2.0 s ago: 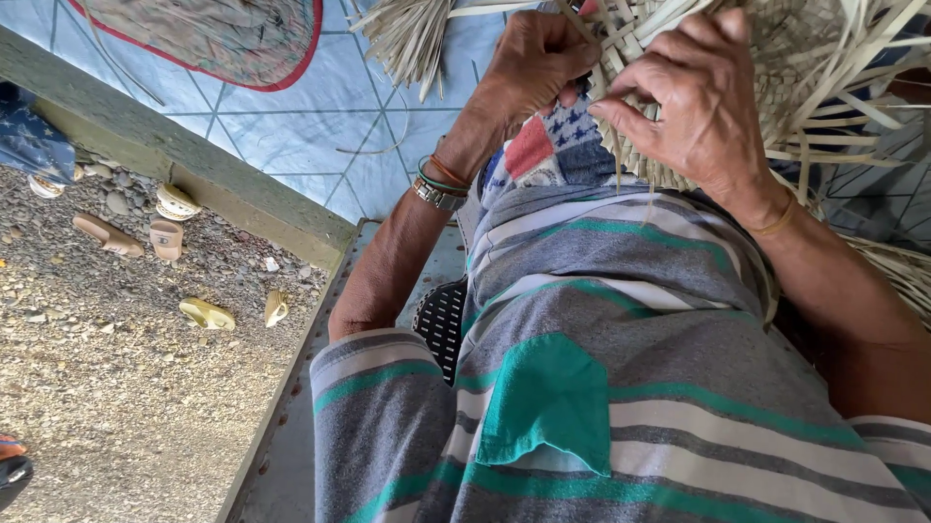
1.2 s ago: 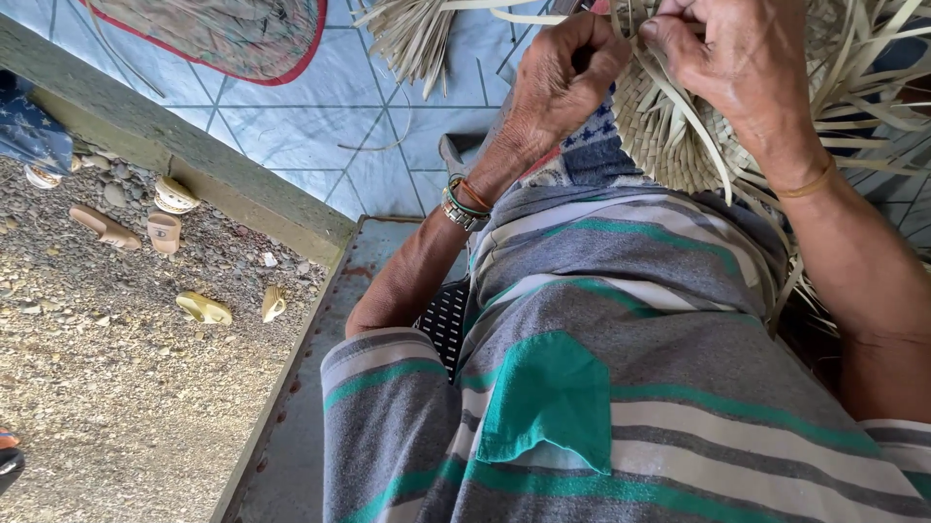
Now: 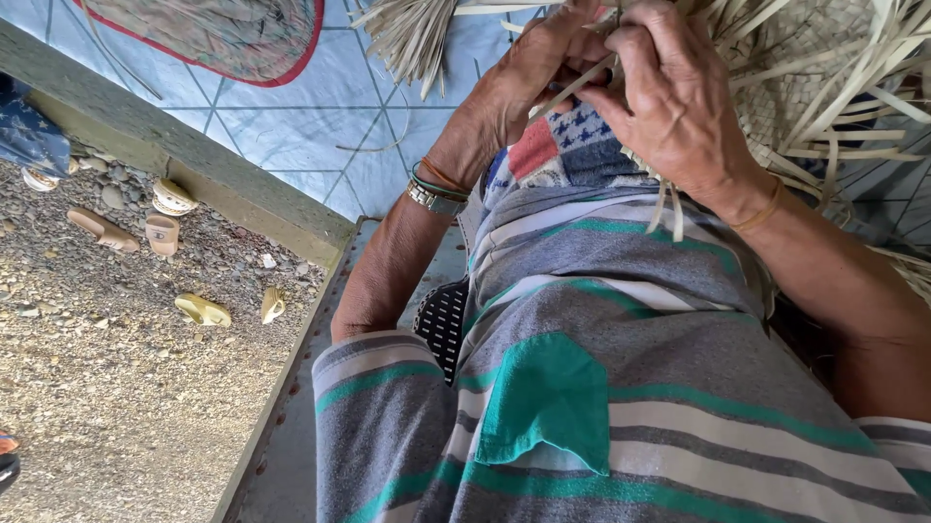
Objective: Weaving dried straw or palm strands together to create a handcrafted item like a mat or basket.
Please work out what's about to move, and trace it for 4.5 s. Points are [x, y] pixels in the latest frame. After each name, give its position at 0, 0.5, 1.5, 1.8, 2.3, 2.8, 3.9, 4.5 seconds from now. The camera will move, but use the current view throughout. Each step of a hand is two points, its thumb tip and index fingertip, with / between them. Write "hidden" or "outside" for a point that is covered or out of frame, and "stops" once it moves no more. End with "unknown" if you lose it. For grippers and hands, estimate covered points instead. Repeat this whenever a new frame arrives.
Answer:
left hand: outside/[617, 74] [609, 44]/[615, 73] [616, 59]/[607, 60] [612, 70]/[612, 57] [624, 63]/[623, 66] [643, 71]/[633, 66] [648, 66]/[651, 49] [659, 47]/[649, 54]
right hand: [573, 88]/[613, 52] [640, 32]/[642, 36] [654, 4]/[639, 1] [630, 51]/[631, 49] [643, 82]/[649, 71] [666, 69]/[689, 75] [657, 48]/[685, 43] [692, 76]/[694, 86]

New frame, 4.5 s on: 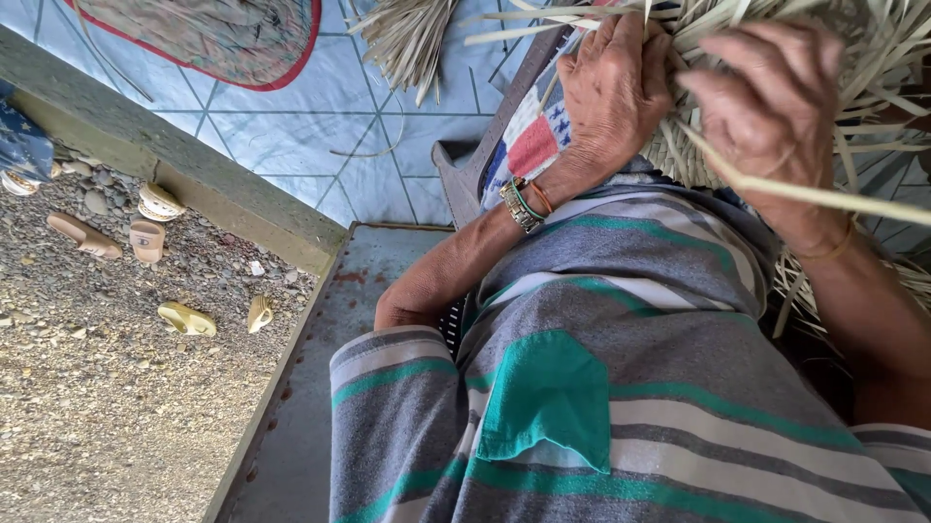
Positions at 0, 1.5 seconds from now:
right hand: [691, 70]/[692, 80] [668, 51]/[681, 58]

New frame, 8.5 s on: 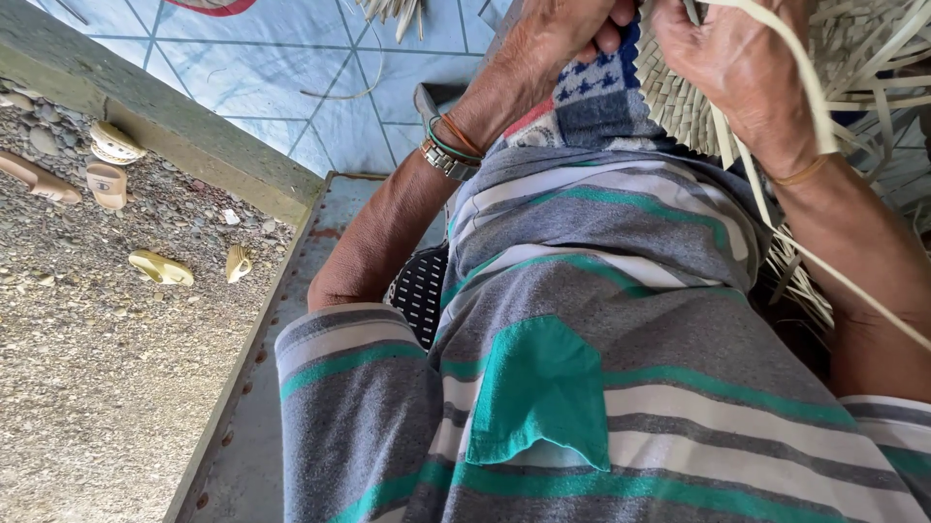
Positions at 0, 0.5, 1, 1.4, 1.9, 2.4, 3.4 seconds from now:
partly woven straw basket: [742, 58] [734, 57] [740, 50] outside outside outside [798, 26]
left hand: outside/[618, 24] outside outside outside outside outside outside

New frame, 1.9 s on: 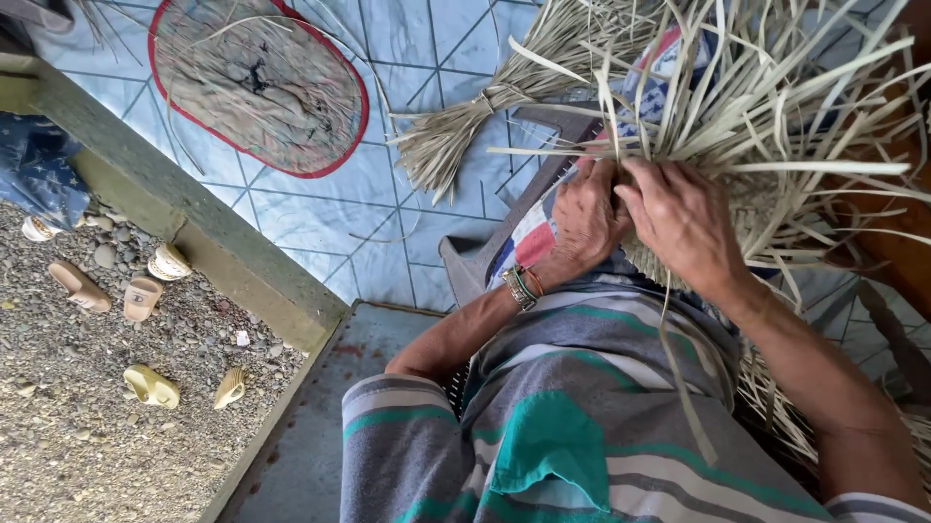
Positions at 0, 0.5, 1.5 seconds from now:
partly woven straw basket: [698, 189] [689, 202] [696, 219]
left hand: [624, 189]/[613, 180] [625, 191]/[617, 187] [640, 190]/[639, 197]
right hand: [624, 188]/[629, 164] [637, 176]/[636, 175] [654, 209]/[671, 208]

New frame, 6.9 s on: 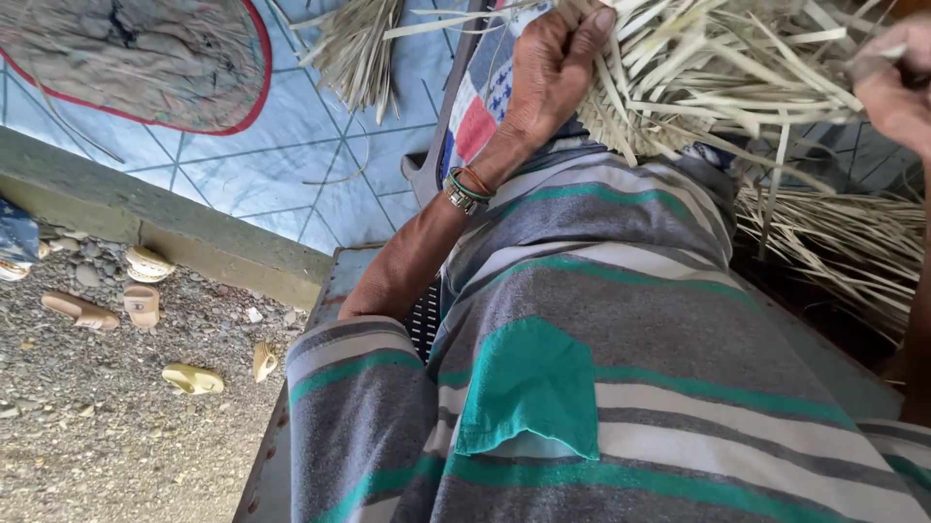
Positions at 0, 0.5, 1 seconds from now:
left hand: [606, 16]/[582, 56] [605, 3]/[573, 45] outside/[573, 36]

